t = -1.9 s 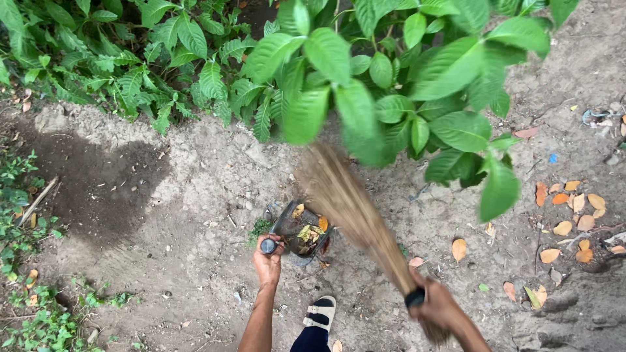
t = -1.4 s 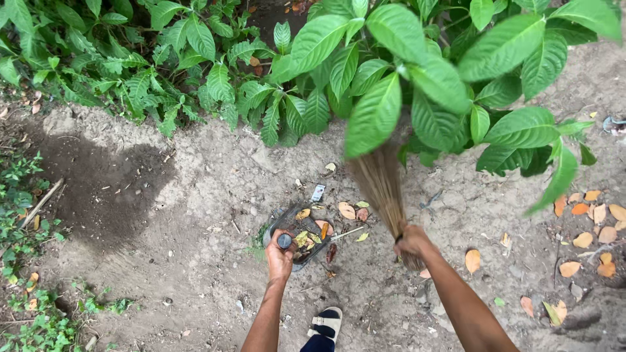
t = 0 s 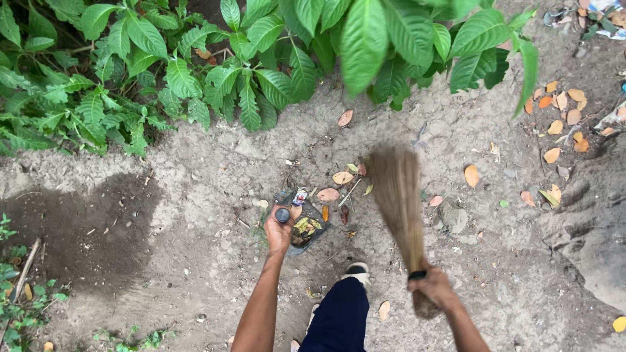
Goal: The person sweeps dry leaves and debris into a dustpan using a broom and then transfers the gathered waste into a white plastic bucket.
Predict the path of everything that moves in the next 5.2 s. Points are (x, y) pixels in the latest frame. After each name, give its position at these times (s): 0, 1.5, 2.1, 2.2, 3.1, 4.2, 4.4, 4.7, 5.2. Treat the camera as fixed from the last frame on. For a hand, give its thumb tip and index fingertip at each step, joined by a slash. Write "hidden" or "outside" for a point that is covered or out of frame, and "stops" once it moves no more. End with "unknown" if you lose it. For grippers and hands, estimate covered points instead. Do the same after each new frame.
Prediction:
brown stick broom: (405, 220) (369, 232) (384, 246) (371, 245) (331, 305) (318, 251) (344, 271) (299, 242) (327, 236)
dark gray long-handled dustpan: (298, 225) (298, 222) (286, 245) (285, 246) (270, 249) (266, 255) (267, 257) stops
pile of dry leaves and debris: (305, 225) (303, 218) (288, 244) (286, 246) (272, 250) (269, 255) (270, 258) (273, 263) (274, 262)
left hand: (290, 218)/(288, 214) (291, 232)/(286, 228) (262, 261)/(256, 257) (265, 265)/(259, 260) (266, 279)/(266, 269) (260, 280)/(254, 275) (259, 282)/(252, 276) (252, 286)/(251, 284) (245, 281)/(249, 284)
right hand: (408, 289)/(422, 258) (385, 303)/(392, 275) (408, 332)/(417, 290) (388, 329)/(399, 292) outside (355, 318)/(348, 278) (392, 347)/(386, 298) (358, 303)/(339, 273) (383, 269)/(366, 255)

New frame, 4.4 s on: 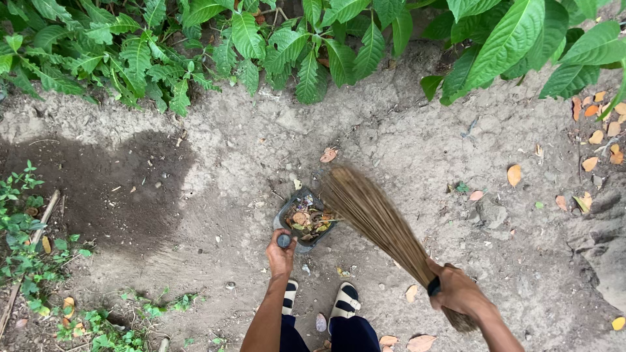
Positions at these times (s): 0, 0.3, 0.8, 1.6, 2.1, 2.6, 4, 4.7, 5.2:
brown stick broom: (389, 235) (348, 204) (372, 202) (380, 214) (387, 182) (385, 239) (335, 291) outside outside
dark gray long-handled dustpan: (305, 218) (305, 223) (305, 223) (305, 220) (302, 223) (303, 225) (308, 220) outside outside
pile of dry leaves and debris: (308, 219) (310, 223) (311, 222) (310, 220) (308, 224) (308, 224) (302, 214) (418, 291) outside
left hand: (295, 240)/(290, 234) (288, 244)/(287, 242) (281, 239)/(284, 241) (298, 242)/(294, 236) (297, 246)/(292, 239) (292, 244)/(288, 235) (315, 264)/(314, 256) outside outside
right hand: (439, 303)/(429, 262) (406, 264)/(385, 236) (430, 236)/(410, 222) (427, 284)/(415, 245) (404, 246)/(407, 217) (418, 323)/(423, 280) outside/(352, 345) outside outside

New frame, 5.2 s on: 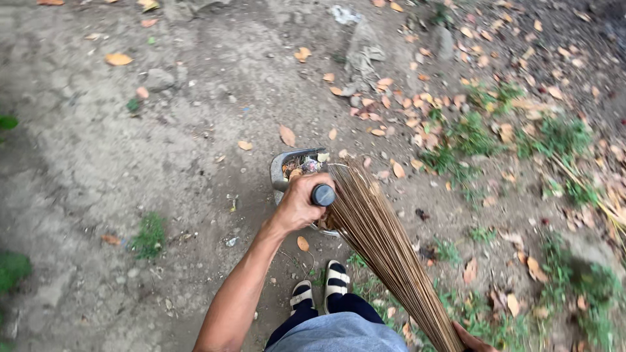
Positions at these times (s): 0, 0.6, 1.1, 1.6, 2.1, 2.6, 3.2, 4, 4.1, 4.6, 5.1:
brown stick broom: (389, 254) (419, 265) (378, 235) (421, 240) (391, 239) (271, 231) (194, 249) (182, 188) (155, 218) (179, 211) (175, 213)
dark gray long-handled dustpan: (298, 171) (336, 163) (324, 147) (325, 150) (268, 170) (114, 264) (89, 317) (102, 296) (99, 297) (86, 292) (85, 282)
pile of dry leaves and debris: (303, 168) (341, 173) (331, 183) (321, 194) stops
left hand: (322, 207)/(327, 197) (375, 252)/(383, 249) (381, 256)/(386, 259) (385, 252)/(395, 250) (318, 242)/(313, 243) (143, 297)/(136, 293) (100, 334)/(91, 332) (121, 312)/(111, 308) (118, 315)/(110, 310) (103, 310)/(93, 308) (97, 304)/(89, 299)
right hand: (452, 344)/(455, 306) outside/(460, 328) (418, 332)/(425, 289) (464, 332)/(466, 298) (422, 311)/(420, 287) (315, 295)/(310, 267) (234, 259)/(238, 257) (234, 212)/(237, 196) (209, 232)/(212, 218) (211, 247)/(218, 227) (206, 241)/(219, 226)

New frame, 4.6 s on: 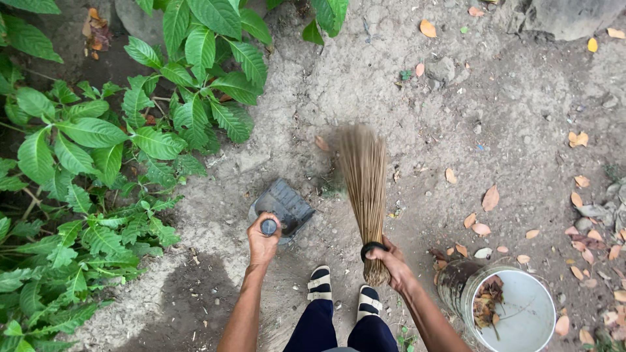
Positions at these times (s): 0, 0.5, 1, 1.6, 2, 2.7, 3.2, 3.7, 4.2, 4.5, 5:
brown stick broom: (366, 200) (359, 196) (417, 276) (412, 292) (428, 304) (357, 202) (389, 211) (430, 228) (385, 204) (440, 203) (465, 242)
dark gray long-handled dustpan: (281, 207) (287, 201) (315, 198) (391, 217) (393, 234) (329, 211) (332, 199) (335, 196) (340, 201) (356, 205) (375, 195)
left hand: (278, 229)/(277, 224) (280, 222)/(282, 216) (306, 218)/(310, 213) (366, 241)/(372, 237) (373, 247)/(379, 243) (317, 210)/(320, 206) (314, 206)/(316, 200) (323, 202)/(324, 198) (328, 207)/(331, 203) (339, 216)/(342, 210) (367, 207)/(372, 202)
right hand: (370, 256)/(377, 237) (367, 245)/(373, 233) (415, 338)/(421, 323) (386, 340)/(398, 328) outside/(419, 341) (380, 267)/(378, 244) (386, 280)/(400, 255) (422, 287)/(437, 269) (404, 260)/(410, 235) (443, 277)/(452, 250) (490, 298)/(482, 281)

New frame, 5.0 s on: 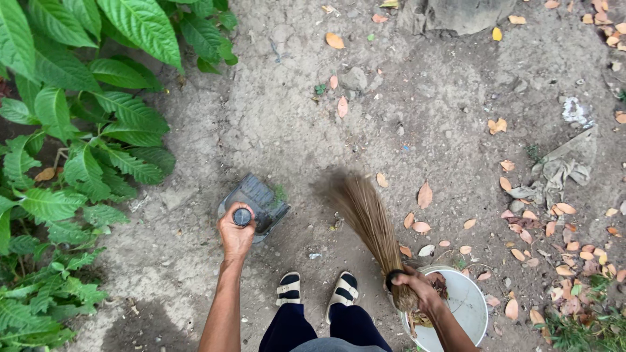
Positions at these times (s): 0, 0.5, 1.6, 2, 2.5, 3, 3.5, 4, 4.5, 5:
brown stick broom: (374, 231) (386, 182) (372, 112) (390, 67) (403, 23) outside outside outside outside outside
dark gray long-handled dustpan: (254, 205) (282, 165) (294, 86) (295, 78) (317, 38) outside outside outside outside outside
left hand: (249, 219)/(250, 213) (270, 184)/(272, 177) (286, 106)/(288, 98) (288, 92)/(288, 84) (307, 56)/(307, 45) outside outside outside outside outside
right hand: (395, 281)/(396, 265) (421, 239)/(399, 229) (413, 157)/(399, 167) (431, 103)/(414, 116) (448, 54)/(431, 70) (494, 12)/(478, 14) outside outside outside outside

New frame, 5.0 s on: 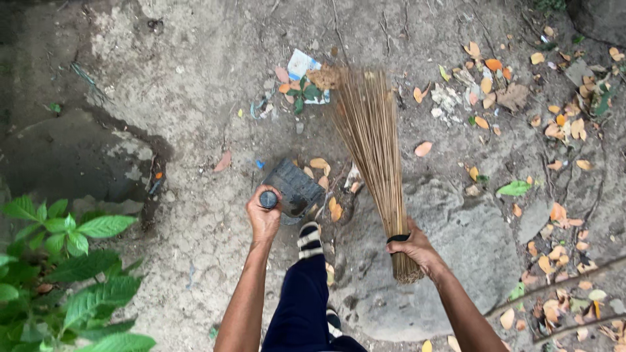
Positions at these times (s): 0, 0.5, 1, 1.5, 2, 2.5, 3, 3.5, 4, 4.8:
brown stick broom: (379, 166) (365, 94) (394, 131) (350, 123) (410, 112) (363, 124) (399, 87) (397, 160) (431, 111) (433, 161)
dark gray long-handled dustpan: (291, 192) (286, 170) (304, 161) (308, 161) (311, 165) (311, 164) (310, 163) (303, 157) (311, 158) (332, 176)
left hand: (276, 204)/(277, 199) (300, 195)/(294, 190) (315, 183)/(308, 176) (314, 186)/(308, 180) (316, 190)/(310, 182) (316, 189)/(311, 181) (315, 184)/(313, 179) (323, 182)/(318, 175) (327, 197)/(325, 188) (343, 212)/(345, 201)
right hand: (387, 249)/(397, 218) (368, 158)/(383, 130) (443, 181)/(440, 141) (394, 164)/(379, 133) (477, 148)/(453, 115) (431, 148)/(403, 131) (463, 117)/(443, 93) (453, 199)/(435, 169) (445, 160)/(457, 143) (463, 208)/(460, 183)

